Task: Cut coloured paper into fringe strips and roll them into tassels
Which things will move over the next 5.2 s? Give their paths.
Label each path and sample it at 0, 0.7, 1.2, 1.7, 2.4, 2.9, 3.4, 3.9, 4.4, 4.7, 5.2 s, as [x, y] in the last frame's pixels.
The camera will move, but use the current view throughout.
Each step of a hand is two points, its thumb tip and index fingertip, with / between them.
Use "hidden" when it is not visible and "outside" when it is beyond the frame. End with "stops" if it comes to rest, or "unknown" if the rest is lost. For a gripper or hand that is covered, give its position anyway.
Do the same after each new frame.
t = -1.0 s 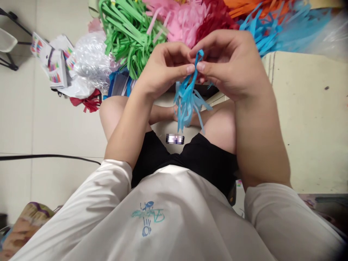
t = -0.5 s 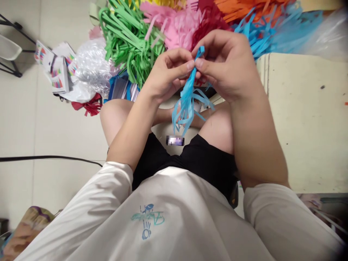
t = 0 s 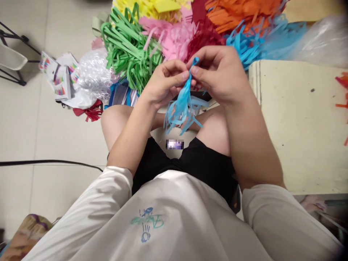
left hand: [195, 73]/[185, 76] [195, 73]/[185, 77] [202, 80]/[187, 77] [196, 84]/[186, 81] [193, 84]/[189, 80] [201, 81]/[192, 84] [199, 76]/[194, 83] [198, 77]/[191, 89] [192, 76]/[194, 80] [196, 75]/[195, 77] [199, 74]/[190, 83]
right hand: [182, 69]/[190, 69] [185, 75]/[192, 71] [181, 75]/[192, 72] unknown

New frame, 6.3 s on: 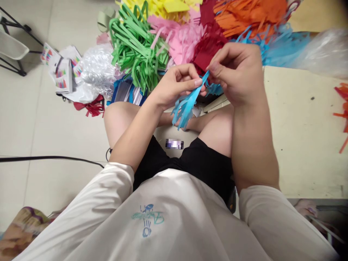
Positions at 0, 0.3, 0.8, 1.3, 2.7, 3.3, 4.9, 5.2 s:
left hand: [209, 80]/[196, 83] [209, 80]/[197, 85] [203, 92]/[197, 90] [206, 87]/[198, 86] [207, 90]/[198, 88] [208, 85]/[197, 86] [205, 81]/[197, 85] [207, 82]/[198, 84]
right hand: [201, 66]/[209, 71] [195, 86]/[203, 78] [201, 87]/[202, 86] [196, 82]/[203, 82] [197, 67]/[207, 75] [195, 67]/[206, 73] [194, 71]/[207, 74] [199, 64]/[210, 72]

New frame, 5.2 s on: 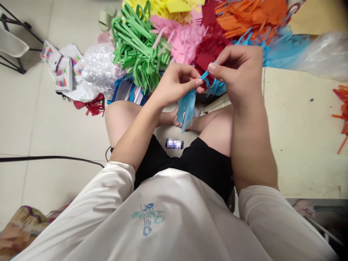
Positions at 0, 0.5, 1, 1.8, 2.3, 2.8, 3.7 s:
left hand: [208, 81]/[200, 84] [210, 81]/[200, 83] [209, 78]/[199, 83] [210, 76]/[200, 82] [208, 77]/[200, 81] [211, 75]/[199, 81] [210, 82]/[198, 87]
right hand: [202, 64]/[212, 72] [205, 57]/[216, 69] [204, 59]/[215, 66] [208, 59]/[215, 62] [207, 53]/[215, 61] [196, 63]/[209, 71] [207, 69]/[211, 73]

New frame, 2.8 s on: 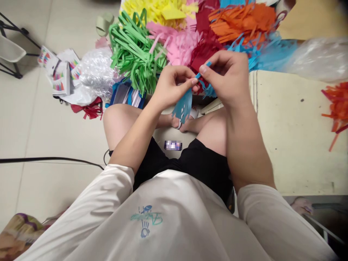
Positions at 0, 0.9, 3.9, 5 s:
left hand: [206, 78]/[195, 84] [205, 85]/[194, 90] [204, 70]/[196, 81] [201, 74]/[194, 81]
right hand: [191, 68]/[203, 75] [202, 72]/[206, 76] unknown

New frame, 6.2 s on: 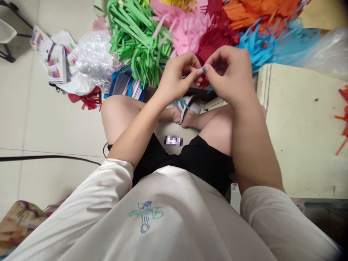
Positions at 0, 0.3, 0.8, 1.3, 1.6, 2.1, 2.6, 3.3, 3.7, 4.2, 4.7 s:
blue paper tassel: [183, 97] [184, 95] [191, 87] [192, 84] [194, 80] [193, 78] [193, 77] [192, 77] [193, 76] [194, 76] [193, 86]
left hand: [207, 68]/[200, 72] [204, 70]/[198, 73] [204, 70]/[198, 73] [207, 70]/[200, 74] [206, 72]/[202, 75] [209, 74]/[201, 76] [208, 71]/[200, 76] [205, 71]/[200, 74] [206, 73]/[201, 76] [206, 73]/[199, 76] [212, 75]/[203, 80]
right hand: [197, 72]/[205, 72] [203, 64]/[213, 67] [204, 55]/[214, 61] [205, 56]/[214, 62] [206, 57]/[214, 63] [210, 63]/[214, 64] [204, 60]/[214, 65] [212, 60]/[220, 63] [213, 58]/[223, 63] [207, 55]/[220, 62] [206, 59]/[214, 68]

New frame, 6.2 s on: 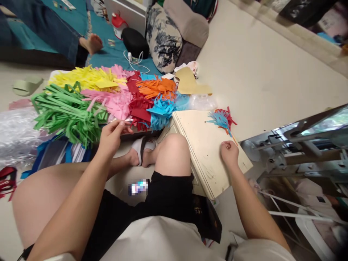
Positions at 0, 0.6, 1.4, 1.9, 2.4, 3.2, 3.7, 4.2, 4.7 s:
pink fringed paper: [114, 102] [114, 102] [114, 102] [120, 99] [120, 98] [118, 99] stops
left hand: [128, 121]/[129, 126] [122, 122]/[125, 124] [120, 111]/[121, 114] [114, 110]/[118, 110] [113, 110]/[114, 110] [113, 107]/[115, 106] [124, 109]/[122, 106] [126, 109]/[121, 112] [118, 105]/[117, 109]

